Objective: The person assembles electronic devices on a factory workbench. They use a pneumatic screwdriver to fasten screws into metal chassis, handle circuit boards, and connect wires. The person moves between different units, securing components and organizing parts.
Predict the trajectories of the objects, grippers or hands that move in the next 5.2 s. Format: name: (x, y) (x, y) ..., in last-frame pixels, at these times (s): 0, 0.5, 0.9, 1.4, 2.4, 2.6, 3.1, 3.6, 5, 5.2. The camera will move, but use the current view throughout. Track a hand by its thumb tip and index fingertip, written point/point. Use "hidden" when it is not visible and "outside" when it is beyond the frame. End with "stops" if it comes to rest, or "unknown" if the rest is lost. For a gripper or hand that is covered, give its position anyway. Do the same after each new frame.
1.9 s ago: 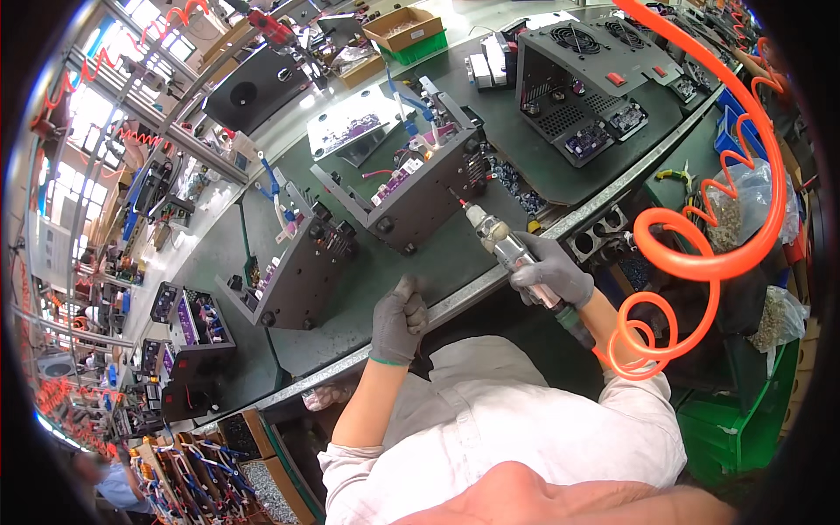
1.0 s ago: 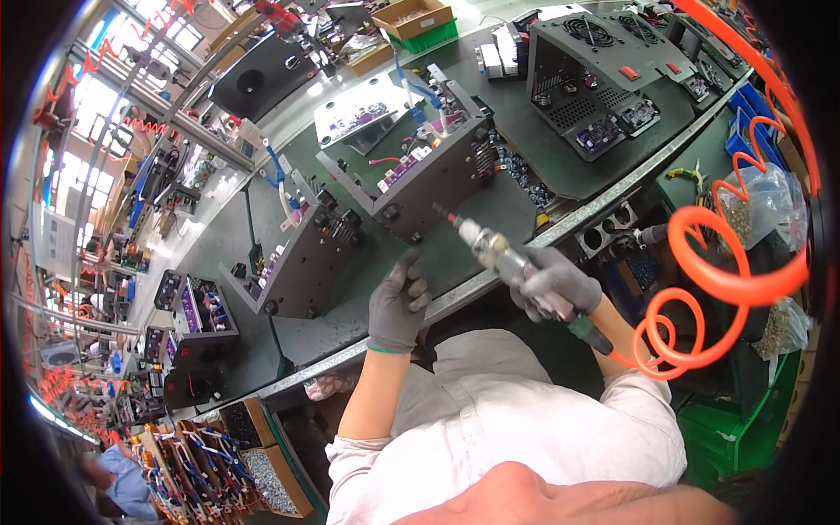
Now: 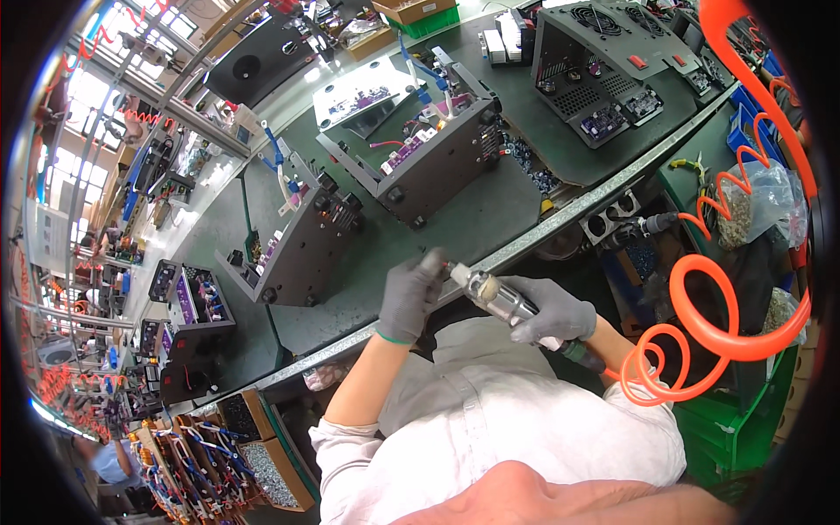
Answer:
pneumatic screwdriver with orange hose: (511, 306) (499, 270) (487, 268) (487, 267) (488, 291) (474, 310) (482, 312) (518, 266) (527, 241) (526, 238)
left hand: (436, 250)/(444, 268) (416, 141)/(374, 165) (414, 131)/(381, 161) (415, 131)/(380, 162) (345, 222)/(355, 208) (358, 237)/(380, 236) (377, 243)/(403, 255) (424, 241)/(437, 262) (380, 269)/(401, 283) (378, 269)/(399, 285)
right hand: (515, 336)/(491, 287) (503, 298)/(484, 262) (491, 294)/(474, 255) (489, 293)/(470, 256) (496, 316)/(471, 286) (488, 337)/(458, 303) (488, 343)/(464, 300) (515, 294)/(507, 248) (527, 264)/(517, 228) (525, 261)/(517, 227)

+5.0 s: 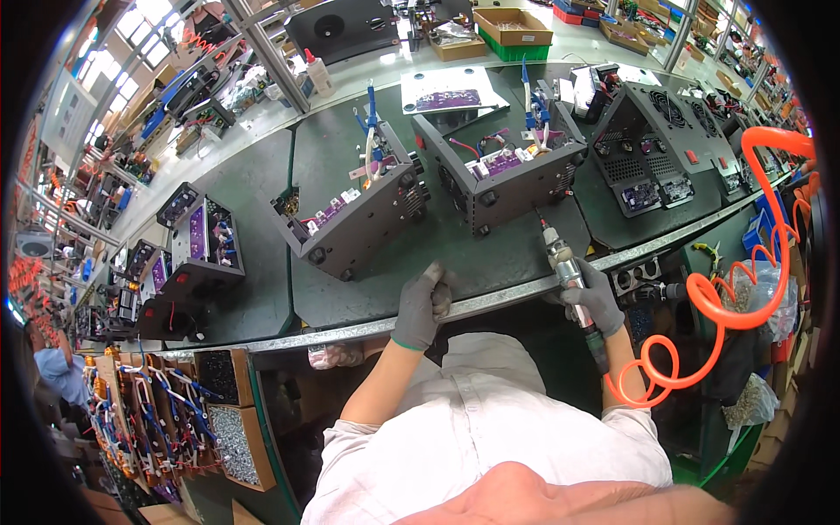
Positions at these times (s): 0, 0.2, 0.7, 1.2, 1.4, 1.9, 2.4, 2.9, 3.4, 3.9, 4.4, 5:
pneumatic screwdriver with orange hose: (570, 276) (570, 273) (574, 260) (573, 269) (575, 270) (507, 316) (489, 341) (509, 342) (535, 339) (532, 326) (532, 292) (560, 288)
left hand: (434, 263)/(450, 283) (431, 263)/(447, 284) (387, 278)/(403, 285) (222, 374)/(222, 371) (214, 370)/(213, 371) (275, 318)/(274, 313) (399, 288)/(398, 269) (408, 287)/(419, 268) (440, 277)/(455, 263) (444, 252)/(466, 234) (447, 196)/(475, 167) (374, 183)/(378, 151)
right hand: (567, 295)/(561, 263) (566, 293)/(561, 262) (575, 279)/(568, 252) (573, 278)/(567, 252) (572, 280)/(569, 251) (519, 345)/(497, 307) (499, 375)/(470, 325) (512, 375)/(485, 319) (536, 372)/(514, 318) (537, 352)/(516, 310) (527, 311)/(526, 274) (554, 306)/(560, 269)

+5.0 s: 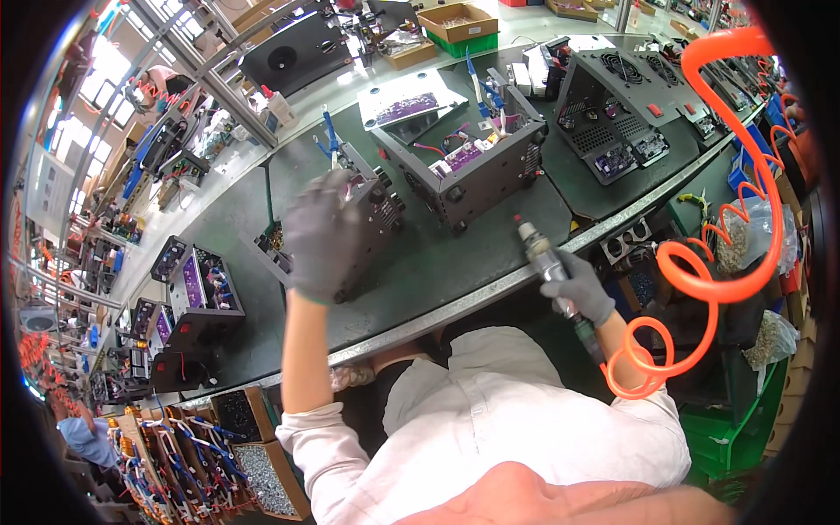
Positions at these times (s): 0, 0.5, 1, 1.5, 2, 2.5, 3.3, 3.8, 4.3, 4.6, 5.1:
pneumatic screwdriver with orange hose: (550, 268) (534, 198) (545, 202) (547, 192) (553, 193) (567, 174) (572, 181) (567, 185) (563, 184) (562, 183) (582, 182)
dark metal chassis with purple circuit board: (469, 160) (452, 164) (438, 213) (440, 148) stops
dark metal chassis with purple circuit board: (346, 230) (333, 231) (302, 261) (358, 260) (384, 250) stops
dark green work pallet: (238, 278) (238, 278) (238, 278) (238, 278) (238, 278) (235, 299) (211, 304) stops
left hand: (345, 205)/(342, 174) (266, 241)/(270, 247) (309, 314)/(271, 308) (436, 294)/(446, 259) (310, 330)/(287, 319) (285, 293)/(261, 283) (278, 310)/(267, 292) (286, 312)/(285, 306) (250, 311)/(255, 306) (271, 303)/(273, 304) (237, 320)/(243, 318)
right hand: (547, 287)/(546, 249) (459, 164)/(461, 136) (470, 271)/(440, 248) (565, 192)/(546, 174) (549, 204)/(542, 187) (568, 150)/(557, 144) (584, 153)/(571, 144) (574, 165)/(562, 151) (571, 163)/(559, 151) (568, 163)/(557, 152) (551, 183)/(567, 159)

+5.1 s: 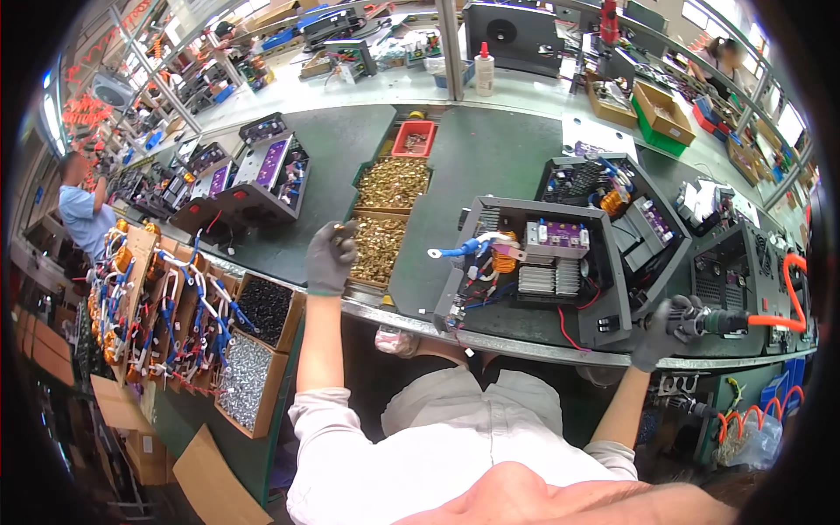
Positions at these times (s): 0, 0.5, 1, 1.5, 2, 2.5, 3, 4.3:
pneumatic screwdriver with orange hose: (690, 320) (714, 389) (681, 388) (681, 389) (686, 372) (691, 345) (728, 325) (588, 133)
brass bolt: (341, 228) (418, 272) (548, 344) (548, 336) (562, 318) (560, 319) (599, 280) hidden
left hand: (333, 223)/(340, 226) (476, 333)/(492, 349) (536, 313)/(560, 331) (533, 310)/(555, 324) (545, 298)/(565, 308) (588, 357)/(591, 331) (502, 242)/(505, 194) (516, 229)/(512, 188)
right hand: (671, 305)/(691, 296) (702, 371)/(738, 355) (649, 389)/(689, 356) (651, 392)/(695, 357) (655, 368)/(698, 333) (684, 345)/(709, 300) (726, 327)/(753, 280) (553, 150)/(560, 125)

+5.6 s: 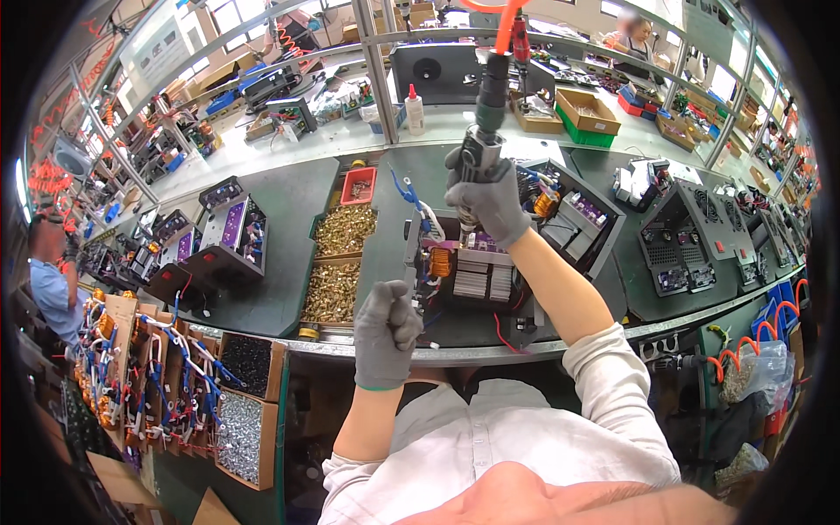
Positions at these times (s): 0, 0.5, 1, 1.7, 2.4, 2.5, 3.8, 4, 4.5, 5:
pneumatic screwdriver with orange hose: (482, 155) (614, 264) (655, 273) (694, 274) (694, 262) (694, 263) (670, 164) (655, 152) (615, 136) (600, 133)
dark metal chassis with purple circuit board: (472, 273) (472, 273) (472, 273) (472, 276) (467, 275) (469, 276) (499, 256) stops
brass bolt: hidden hidden (512, 271) (577, 227) (588, 224) (589, 224) (580, 173) (576, 187) hidden hidden
left hand: (372, 290)/(402, 284) (457, 277)/(481, 280) (499, 291)/(486, 263) (446, 251)/(463, 233) (430, 225)/(418, 230) (436, 232)/(424, 237) (510, 206)/(478, 215) (519, 217)/(486, 227) (520, 212)/(490, 224) (518, 210)/(480, 213)
right hand: (452, 192)/(453, 161) (587, 277)/(603, 226) (654, 281)/(669, 233) (681, 274)/(705, 238) (682, 257)/(700, 225) (682, 257)/(700, 225) (650, 159)/(654, 140) (634, 154)/(635, 135) (589, 145)/(595, 130) (577, 143)/(580, 130)

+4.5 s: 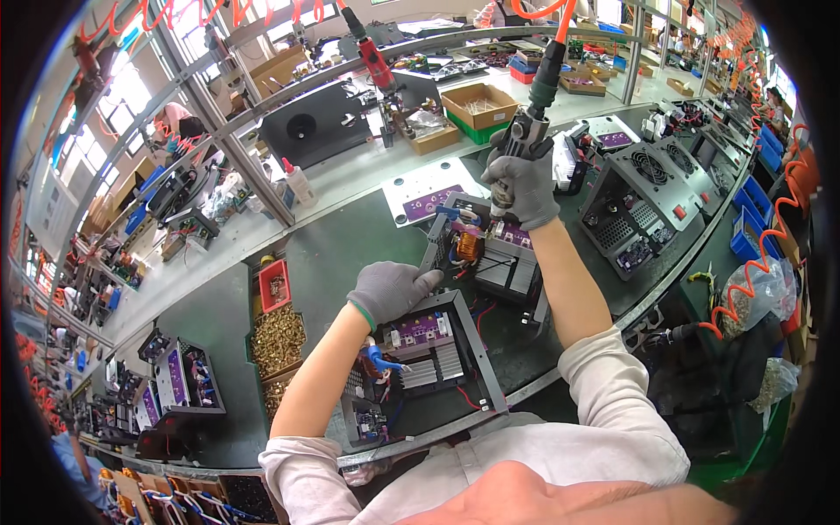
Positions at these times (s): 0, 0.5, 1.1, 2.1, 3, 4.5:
pneumatic screwdriver with orange hose: (522, 142) (503, 145) (499, 143) (488, 142) (502, 143) (686, 315)
left hand: (439, 274)/(413, 294) (436, 272)/(398, 286) (474, 234)/(466, 203) (468, 233)/(452, 197) (456, 239)/(445, 204) (513, 391)/(478, 361)
right hand: (494, 166)/(495, 143) (478, 170)/(477, 151) (469, 179)/(469, 152) (462, 173)/(469, 156) (478, 171)/(480, 158) (660, 319)/(680, 295)

